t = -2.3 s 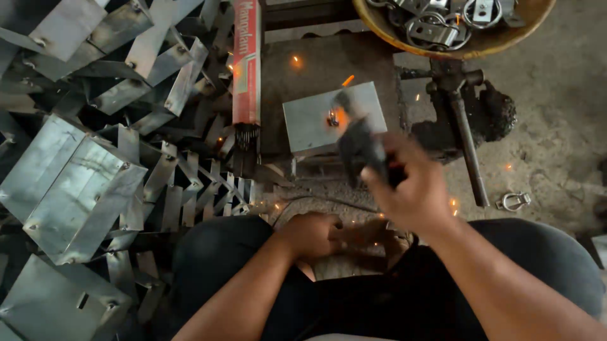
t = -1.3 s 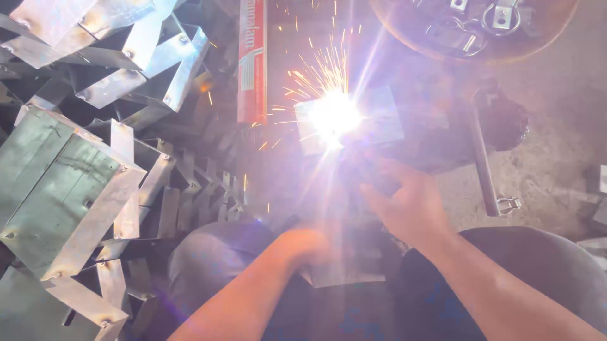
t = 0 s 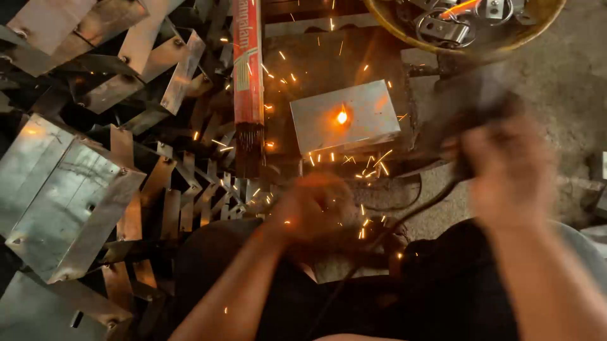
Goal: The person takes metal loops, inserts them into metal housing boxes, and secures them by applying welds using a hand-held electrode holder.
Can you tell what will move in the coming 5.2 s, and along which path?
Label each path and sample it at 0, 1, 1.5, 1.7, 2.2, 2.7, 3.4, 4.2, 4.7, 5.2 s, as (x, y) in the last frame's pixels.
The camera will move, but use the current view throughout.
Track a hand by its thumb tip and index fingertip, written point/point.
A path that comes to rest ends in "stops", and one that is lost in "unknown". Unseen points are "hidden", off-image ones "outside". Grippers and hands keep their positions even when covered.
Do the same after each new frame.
black electrode holder: (479, 123) outside stops
metal housing box: (344, 119) (486, 153) outside stops
metal housing box: hidden hidden hidden hidden (19, 14) (183, 42) (377, 164) (387, 122) (403, 128) (420, 134)
metal loop with bracket: hidden hidden hidden hidden hidden hidden hidden outside outside (434, 161)
left hand: (344, 205)/(341, 190) (509, 188)/(535, 118) (404, 208)/(407, 173) (261, 167)/(253, 151) (84, 104)/(16, 61) (116, 52)/(126, 47) (391, 126)/(383, 103) (560, 39)/(567, 7) outside (429, 152)/(445, 134)
right hand: (464, 142)/(469, 124) (556, 302)/(540, 314) outside outside (437, 168)/(438, 167) (422, 183)/(424, 181) (394, 180)/(405, 174) (409, 189)/(413, 162) (428, 151)/(416, 145) (413, 203)/(405, 171)

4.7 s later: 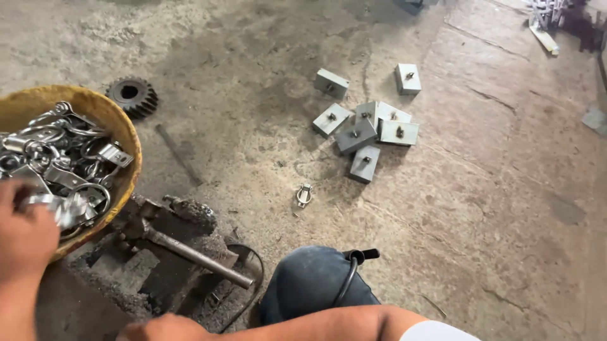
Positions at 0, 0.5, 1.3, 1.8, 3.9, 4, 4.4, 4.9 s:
black electrode holder: (363, 255) (363, 255) (363, 255) (363, 255) hidden hidden (268, 236) outside
metal loop with bracket: (55, 208) outside outside outside hidden hidden hidden hidden
metal-handled hammer: (185, 251) (185, 251) (184, 230) (132, 280) (213, 238) stops
left hand: (49, 208)/(44, 189) outside outside outside outside outside outside outside
right hand: outside/(127, 336) outside (205, 251)/(206, 227) (157, 321)/(155, 276) unknown

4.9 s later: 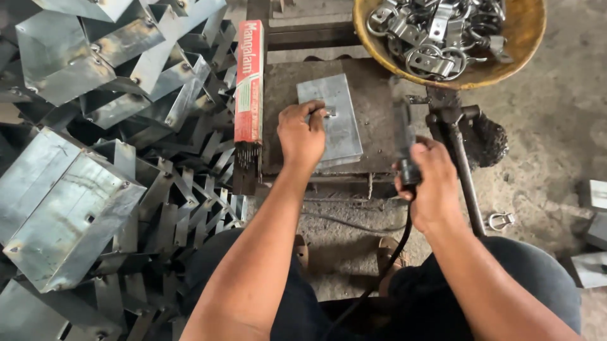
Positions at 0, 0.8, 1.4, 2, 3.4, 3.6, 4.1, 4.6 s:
black electrode holder: (406, 147) (370, 152) (365, 148) (365, 151) (448, 146) (455, 149) (491, 175) (510, 179)
left hand: (321, 112)/(321, 106) (319, 110)/(319, 105) (319, 109)/(319, 105) (319, 112)/(319, 109) (256, 118)/(250, 119) (254, 168)/(240, 163) (258, 172)/(248, 167) outside
right hand: (418, 146)/(412, 138) (362, 169)/(374, 160) (359, 168)/(374, 155) (354, 169)/(371, 153) (419, 162)/(459, 133) (429, 164)/(455, 143) (467, 163)/(478, 149) (474, 168)/(465, 155)

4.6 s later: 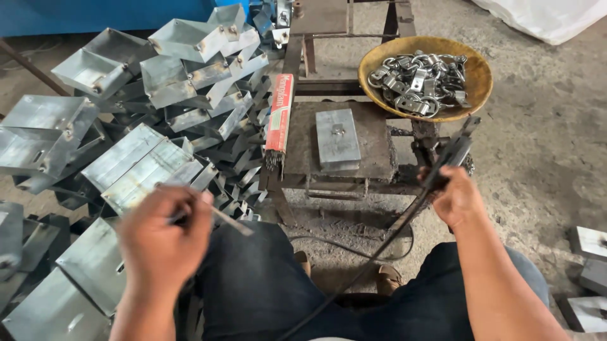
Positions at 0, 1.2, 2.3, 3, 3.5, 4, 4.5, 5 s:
black electrode holder: (451, 159) (450, 182) (441, 193) (544, 217) (570, 233) (578, 236) (574, 242) (577, 247)
metal housing box: (338, 138) (338, 138) (338, 138) (341, 143) (337, 141) (331, 134) (339, 135) (348, 156)
metal loop with bracket: hidden hidden hidden hidden hidden (337, 131) (335, 148) hidden
welding electrode rod: (216, 213) (401, 166) (388, 163) (473, 176) (539, 186) (541, 194) (530, 187) (557, 162)
left hand: (204, 195)/(194, 200) (391, 178)/(393, 172) (357, 170)/(366, 164) (357, 146)/(327, 120) (365, 165)/(317, 142) (296, 156)/(333, 157) (304, 160)/(349, 166) (323, 175)/(317, 132)
right hand: (443, 171)/(438, 165) (444, 202)/(441, 204) (444, 200)/(437, 189) (518, 210)/(549, 214) (556, 222)/(589, 217) (568, 234)/(565, 236) (560, 239)/(554, 241) (578, 236)/(574, 236)

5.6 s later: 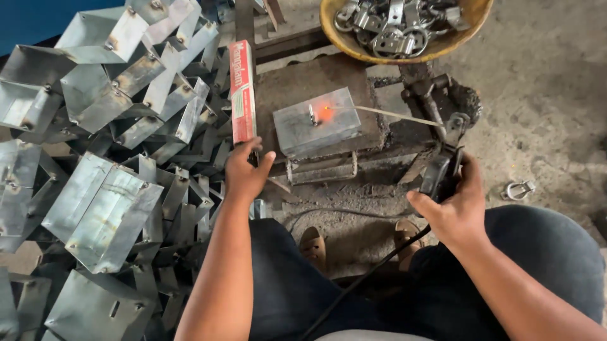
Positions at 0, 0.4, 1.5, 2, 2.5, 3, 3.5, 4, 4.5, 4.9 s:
black electrode holder: (442, 169) (397, 158) (386, 158) (392, 163) (138, 308) (114, 287) (105, 288) (97, 292) (83, 296) (372, 229)
welding electrode rod: (389, 114) (370, 124) (379, 124) (413, 102) (272, 195) (270, 181) (275, 180) (274, 181) (273, 182) (452, 41)
left hand: (275, 157)/(259, 136) (275, 157)/(270, 150) (279, 154)/(274, 150) (297, 164)/(297, 162) (373, 253)/(375, 233) (370, 254)/(374, 234) (368, 252)/(373, 233) (369, 252)/(375, 232) (366, 250)/(374, 231) (344, 231)/(346, 214)
right hand: (413, 193)/(445, 161) (392, 201)/(424, 162) (400, 200)/(421, 167) (414, 182)/(442, 156) (316, 278)/(315, 233) (306, 249)/(306, 211) (311, 247)/(312, 210) (306, 248)/(310, 210) (306, 247)/(308, 211) (513, 168)/(491, 166)

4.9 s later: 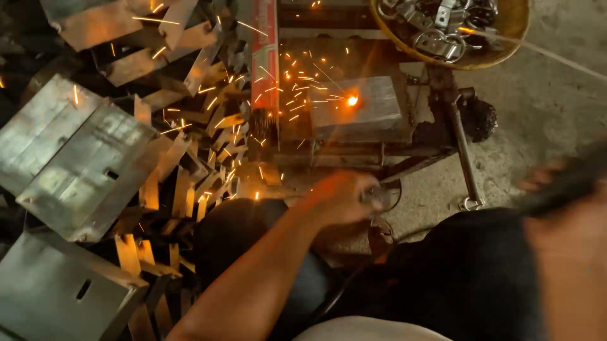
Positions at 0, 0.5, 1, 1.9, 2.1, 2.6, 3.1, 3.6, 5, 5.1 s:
black electrode holder: (567, 185) (564, 272) outside stops
metal housing box: (356, 106) (337, 101) (477, 140) hidden hidden hidden hidden hidden hidden hidden
metal housing box: (97, 172) hidden hidden (132, 194) (133, 202) (220, 188) (379, 166) (373, 175) (390, 158) (390, 158)
metal loop with bracket: hidden hidden hidden hidden hidden hidden hidden (480, 69) (452, 167) (441, 169)
welding electrode rod: (539, 49) (571, 142) (600, 225) stops
left hand: (375, 209)/(374, 194) (310, 132)/(302, 59) (500, 160)/(535, 120) (238, 126)/(217, 114) (171, 118)/(136, 101) (252, 198)/(232, 206) (418, 153)/(396, 149) (494, 74)/(471, 73) (439, 148)/(439, 159) (421, 146)/(428, 158)
right hand: (566, 167)/(545, 164) (481, 240)/(469, 241) (554, 285)/(544, 283) (498, 157)/(491, 157) (490, 148)/(485, 149) (482, 149)/(484, 143) (438, 149)/(434, 145) (415, 182)/(415, 174) (466, 165)/(481, 157) (463, 172)/(475, 163)

